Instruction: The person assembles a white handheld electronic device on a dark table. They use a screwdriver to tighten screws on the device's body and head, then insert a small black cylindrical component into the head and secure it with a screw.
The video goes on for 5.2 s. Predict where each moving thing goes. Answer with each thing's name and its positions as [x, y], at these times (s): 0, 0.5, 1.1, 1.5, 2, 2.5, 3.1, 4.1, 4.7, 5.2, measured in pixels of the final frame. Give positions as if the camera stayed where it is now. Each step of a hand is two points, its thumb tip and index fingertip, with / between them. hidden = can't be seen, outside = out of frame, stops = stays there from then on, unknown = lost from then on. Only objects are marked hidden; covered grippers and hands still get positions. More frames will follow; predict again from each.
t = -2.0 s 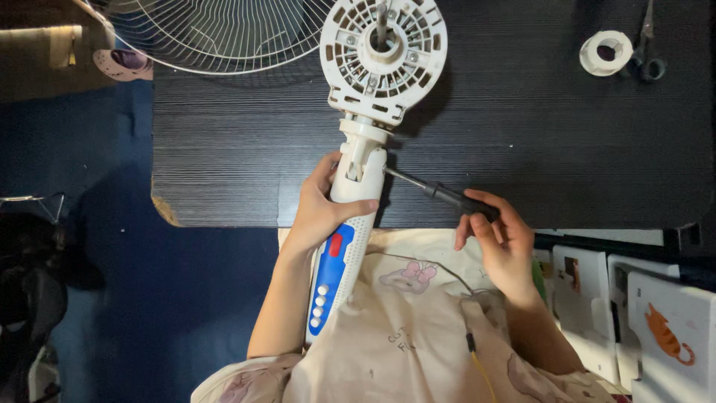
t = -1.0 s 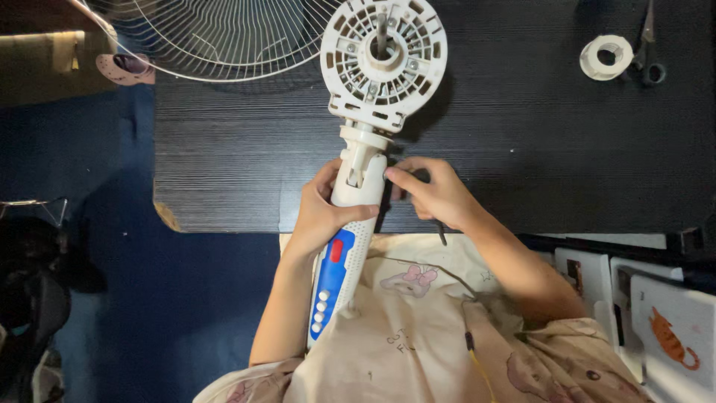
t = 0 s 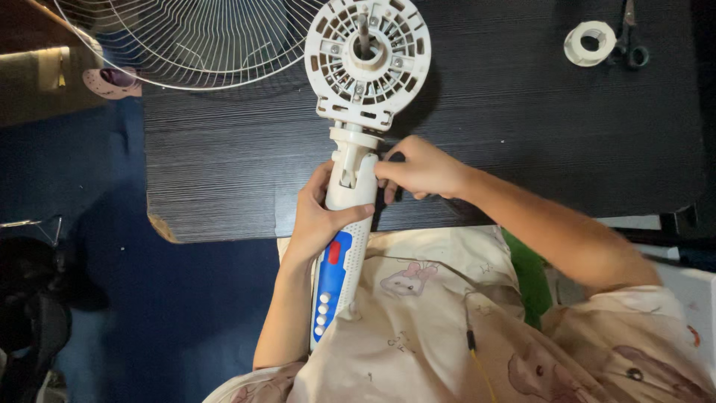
black-handled screwdriver: [431, 187] [393, 175] [415, 170] [441, 167] [438, 171] [432, 201] [436, 198] [442, 199] [443, 201] [441, 195]
left hand: [369, 210]/[352, 164] [374, 211]/[356, 164] [372, 211]/[355, 162] [372, 210]/[354, 163] [370, 210]/[354, 166] [372, 212]/[354, 166] [387, 217]/[359, 205] [437, 219]/[449, 188] stops
right hand: [377, 172]/[384, 187] [381, 180]/[400, 184] [390, 175]/[395, 175] [510, 128]/[494, 156] [506, 137]/[488, 165] [480, 232]/[468, 199] [468, 213]/[455, 206] [485, 218]/[478, 195] [477, 235]/[484, 198] [482, 229]/[478, 198]

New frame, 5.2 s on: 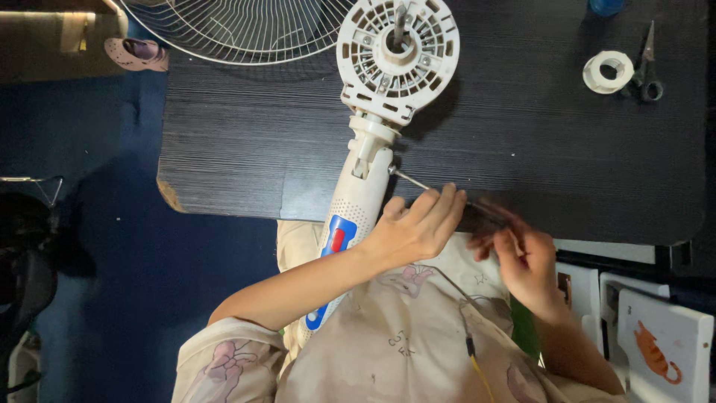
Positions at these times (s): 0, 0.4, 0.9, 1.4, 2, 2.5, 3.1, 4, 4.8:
white fan motor head: [396, 57] [396, 57] [396, 57] [396, 57] [396, 57] [396, 57] [396, 57] [396, 57] [422, 50]
black-handled screwdriver: [452, 198] [453, 199] [455, 200] [455, 201] [455, 207] [490, 150] [438, 136] stops
silver bolt: [392, 169] [392, 171] [391, 173] [390, 173] [392, 175] [399, 182] [399, 182] [400, 177] [467, 134]
left hand: [447, 215]/[460, 188] [445, 218]/[460, 193] [440, 215]/[456, 188] [440, 218]/[454, 191] [440, 223]/[449, 199] [351, 177]/[336, 165] [379, 200]/[367, 162] [386, 201]/[372, 158] [385, 196]/[371, 153]
right hand: [487, 238]/[485, 207] [489, 238]/[495, 202] [489, 233]/[493, 200] [480, 231]/[483, 198] [472, 241]/[473, 213] [517, 172]/[516, 158] [433, 166]/[441, 155] [398, 181]/[408, 193] [480, 145]/[477, 139]

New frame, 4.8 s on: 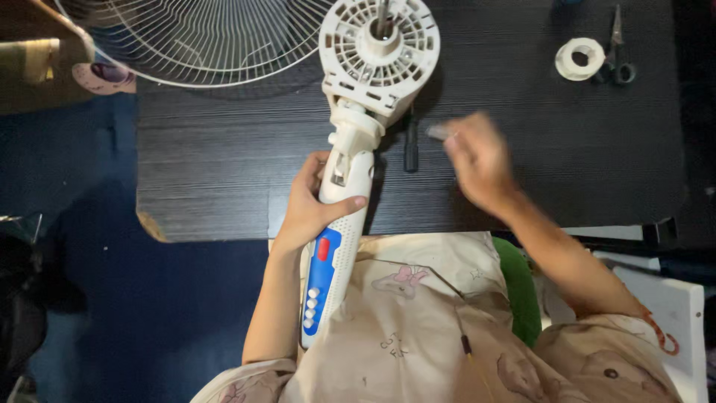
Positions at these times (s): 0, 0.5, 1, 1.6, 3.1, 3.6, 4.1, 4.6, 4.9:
white fan motor head: [378, 56] [380, 57] [379, 60] [378, 65] [361, 41] stops
white fan column with blue button panel: [332, 246] [330, 246] [333, 244] [324, 259] [199, 211] [194, 198] [192, 194] stops
silver bolt: [437, 132] [563, 17] [561, 22] [561, 22] [561, 22] outside outside outside outside
left hand: [364, 202]/[346, 160] [361, 204]/[342, 161] [364, 204]/[339, 161] [351, 231]/[322, 178] [296, 208]/[292, 150] [317, 202]/[289, 148] [314, 189]/[289, 143] stops
right hand: [454, 140]/[450, 134] [559, 27]/outside [401, 160]/[374, 158] [382, 186]/[363, 181] [544, 1]/outside outside outside outside [543, 3]/outside

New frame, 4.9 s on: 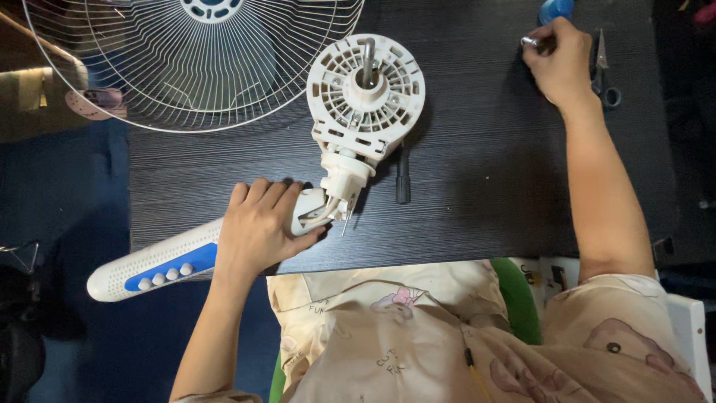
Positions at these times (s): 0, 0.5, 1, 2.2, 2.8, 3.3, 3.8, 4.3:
white fan column with blue button panel: [207, 247] [201, 256] [200, 256] [207, 258] [203, 229] [194, 244] stops
silver bolt: [531, 43] [523, 51] [524, 60] [524, 63] [545, 36] [530, 45] [535, 71] [535, 71]
left hand: [319, 230]/[295, 186] [317, 233]/[294, 188] [319, 233]/[295, 189] [316, 230]/[294, 189] [305, 226]/[293, 177] [247, 217]/[247, 182] [257, 237]/[253, 232] [401, 249]/[392, 250]
right hand: [529, 46]/[535, 39] [532, 58]/[541, 29] [531, 71]/[515, 46] [527, 69]/[518, 51] [556, 26]/[551, 21] [532, 53]/[541, 48] [532, 73]/[538, 51] [419, 226]/[414, 219]

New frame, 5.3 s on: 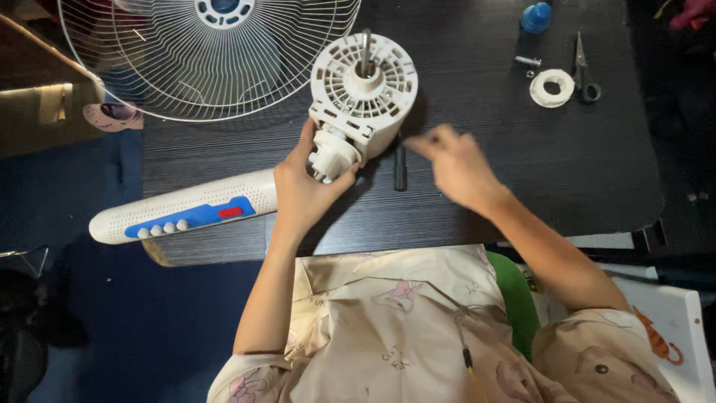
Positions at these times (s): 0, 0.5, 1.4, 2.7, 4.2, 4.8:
white fan motor head: [362, 94] [372, 125] [369, 126] [381, 140] [383, 179] [383, 179]
white fan column with blue button panel: [204, 206] [204, 206] [185, 217] stops
black-handled screwdriver: [399, 160] [462, 186] [428, 211] [434, 116] [417, 197] [401, 193]
left hand: [354, 167]/[312, 115] [331, 187]/[318, 120] [278, 232]/[254, 187] [388, 200]/[336, 102] [392, 246]/[360, 130] [411, 217]/[417, 180]
right hand: [436, 161]/[411, 145] [462, 186]/[466, 173] [423, 210]/[428, 186] [458, 117]/[461, 79] [437, 208]/[434, 183] [435, 196]/[443, 165]

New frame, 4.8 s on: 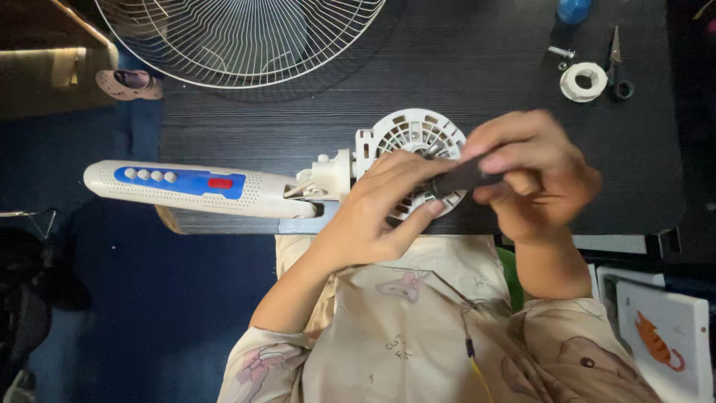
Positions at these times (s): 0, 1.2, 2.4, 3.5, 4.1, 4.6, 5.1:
black-handled screwdriver: [453, 181] [444, 194] [450, 181] [453, 176] [590, 177] [477, 208] [459, 208]
left hand: [436, 209]/[446, 170] [453, 210]/[441, 175] [437, 201]/[446, 162] [413, 204]/[408, 183] [411, 210]/[409, 202] [395, 219]/[399, 203] [403, 213]/[396, 198]
right hand: [470, 189]/[481, 156] [451, 219]/[471, 187] [448, 191]/[457, 168] [468, 172]/[485, 154] [657, 179]/[696, 157] [453, 206]/[446, 192] [429, 206]/[427, 187]

